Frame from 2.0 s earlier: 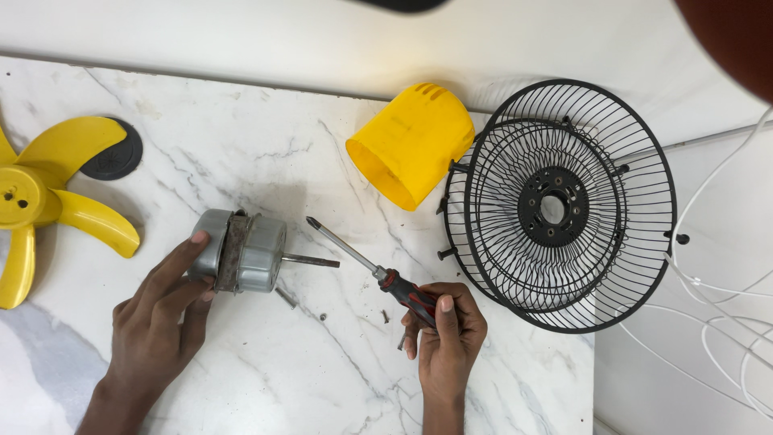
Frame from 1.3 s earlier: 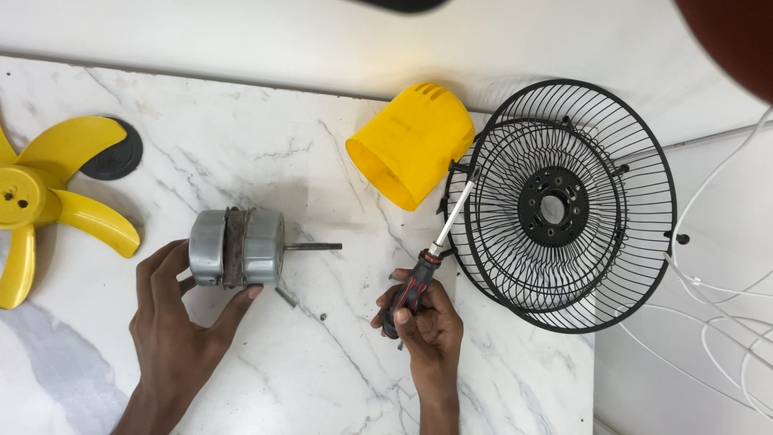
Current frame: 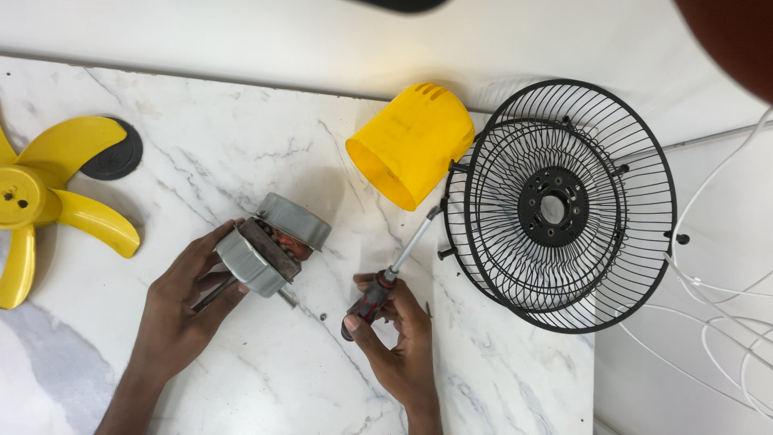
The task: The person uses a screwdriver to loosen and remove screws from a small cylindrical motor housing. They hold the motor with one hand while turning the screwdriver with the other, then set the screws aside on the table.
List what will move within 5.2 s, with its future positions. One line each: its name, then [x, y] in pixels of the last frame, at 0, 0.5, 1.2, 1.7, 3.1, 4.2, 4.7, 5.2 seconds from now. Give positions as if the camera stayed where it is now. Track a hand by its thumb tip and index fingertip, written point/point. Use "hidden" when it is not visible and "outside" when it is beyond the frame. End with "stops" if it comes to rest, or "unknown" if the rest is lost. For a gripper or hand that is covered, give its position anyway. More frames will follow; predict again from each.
gray cylindrical fan motor: [273, 245] [279, 247] [301, 254] [301, 254] [312, 260] [331, 269] [309, 263] [337, 252]
red and black screwdriver: [388, 277] [383, 294] [351, 347] [310, 356] [201, 243] [216, 246] [219, 245] [164, 267]
left hand: [244, 286]/[229, 223] [247, 286]/[235, 231] [294, 394]/[274, 320] [246, 333]/[238, 302] [171, 279]/[138, 258] [180, 280]/[150, 257] [178, 280]/[148, 255] [97, 300]/[95, 268]
right hand: [349, 319]/[363, 289] [343, 305]/[350, 291] [281, 357]/[308, 313] [245, 385]/[291, 303] [292, 297]/[359, 245] [302, 295]/[369, 260] [261, 303]/[353, 267] [298, 289]/[381, 260]

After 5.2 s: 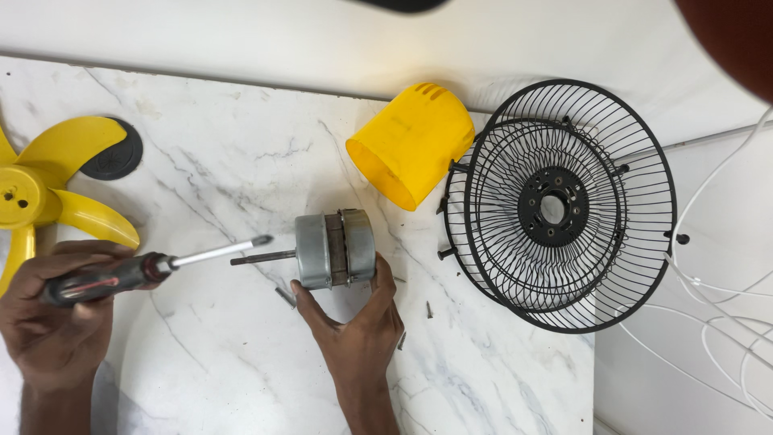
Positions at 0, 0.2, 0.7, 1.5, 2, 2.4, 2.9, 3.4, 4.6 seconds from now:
gray cylindrical fan motor: [335, 249] [342, 250] [367, 257] stops
red and black screwdriver: [163, 265] [172, 265] [230, 285] [236, 288] [244, 289] [241, 285] [248, 286] [251, 282] [259, 287]
left hand: [96, 298]/[95, 266] [66, 300]/[69, 269] [163, 290]/[164, 259] [186, 298]/[124, 276] [203, 297]/[148, 272] [197, 294]/[144, 271] [191, 293]/[155, 272] [178, 290]/[155, 255] [190, 302]/[176, 271]
right hand: [297, 287]/[379, 257] [302, 288]/[382, 259] [328, 294]/[406, 275] [397, 309]/[384, 287] [378, 305]/[379, 290] [379, 299]/[381, 291] [379, 299]/[381, 291] [382, 302]/[382, 291] [390, 296]/[390, 287]

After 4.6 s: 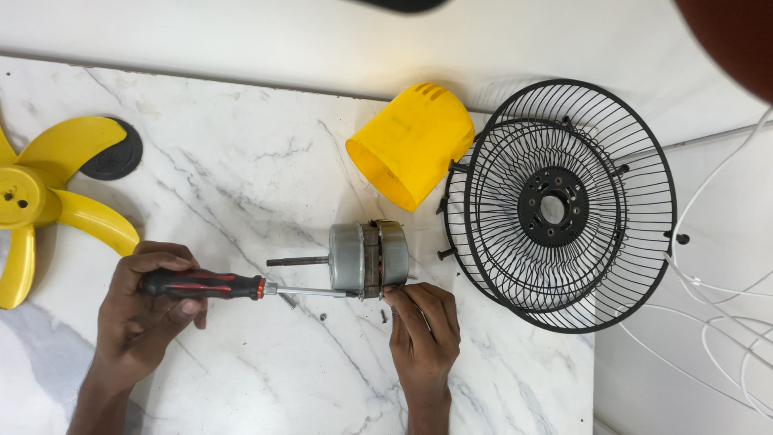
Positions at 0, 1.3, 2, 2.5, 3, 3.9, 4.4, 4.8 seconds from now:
left hand: [190, 303]/[175, 272] [145, 288]/[171, 254] [175, 291]/[173, 270] [168, 272]/[190, 281] [162, 258]/[189, 245] [165, 265]/[193, 274] [156, 287]/[168, 272] [159, 275]/[181, 260]

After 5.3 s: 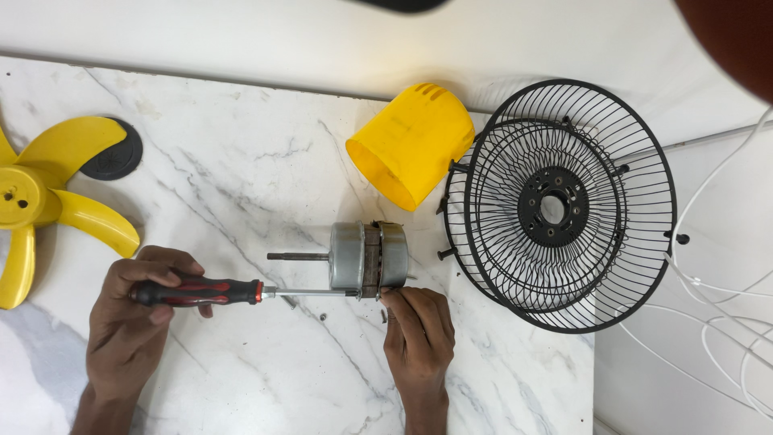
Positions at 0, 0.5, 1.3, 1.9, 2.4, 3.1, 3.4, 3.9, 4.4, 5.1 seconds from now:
left hand: [157, 305]/[170, 279] [176, 284]/[168, 260] [172, 281]/[139, 259] [181, 280]/[177, 266] [187, 304]/[176, 275] [193, 311]/[173, 281] [187, 314]/[153, 287] [179, 314]/[150, 282] [175, 311]/[153, 278] [188, 315]/[154, 277]

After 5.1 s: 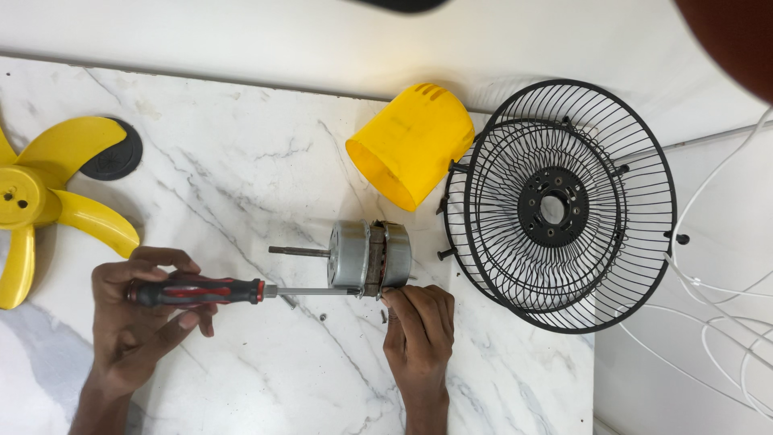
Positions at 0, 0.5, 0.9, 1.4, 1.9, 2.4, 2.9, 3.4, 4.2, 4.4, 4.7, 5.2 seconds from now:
left hand: [187, 315]/[154, 278] [161, 307]/[139, 275] [192, 302]/[168, 275] [177, 307]/[167, 277] [190, 304]/[166, 261] [180, 288]/[169, 251] [167, 285]/[157, 253] [162, 289]/[154, 264] [165, 295]/[166, 257] [168, 273]/[170, 256] [173, 288]/[147, 254] [167, 283]/[172, 259]

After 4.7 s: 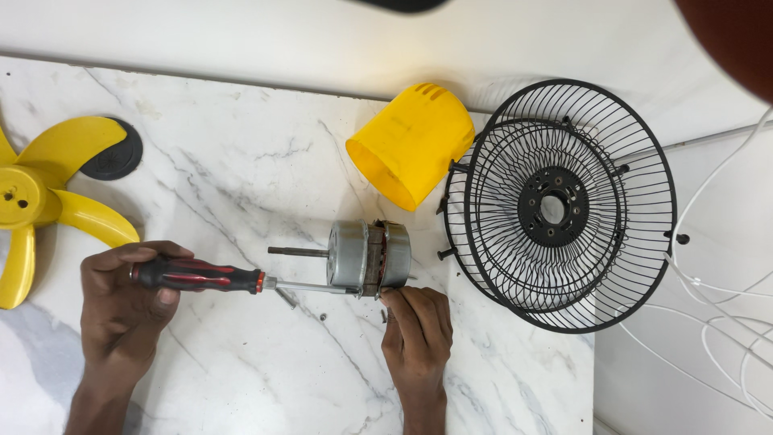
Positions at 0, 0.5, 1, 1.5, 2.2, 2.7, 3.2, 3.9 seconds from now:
left hand: [174, 287]/[148, 253] [169, 282]/[173, 258] [161, 275]/[179, 263] [137, 286]/[151, 270] [214, 303]/[189, 261] [190, 318]/[158, 282] [195, 314]/[159, 279] [195, 321]/[163, 278]

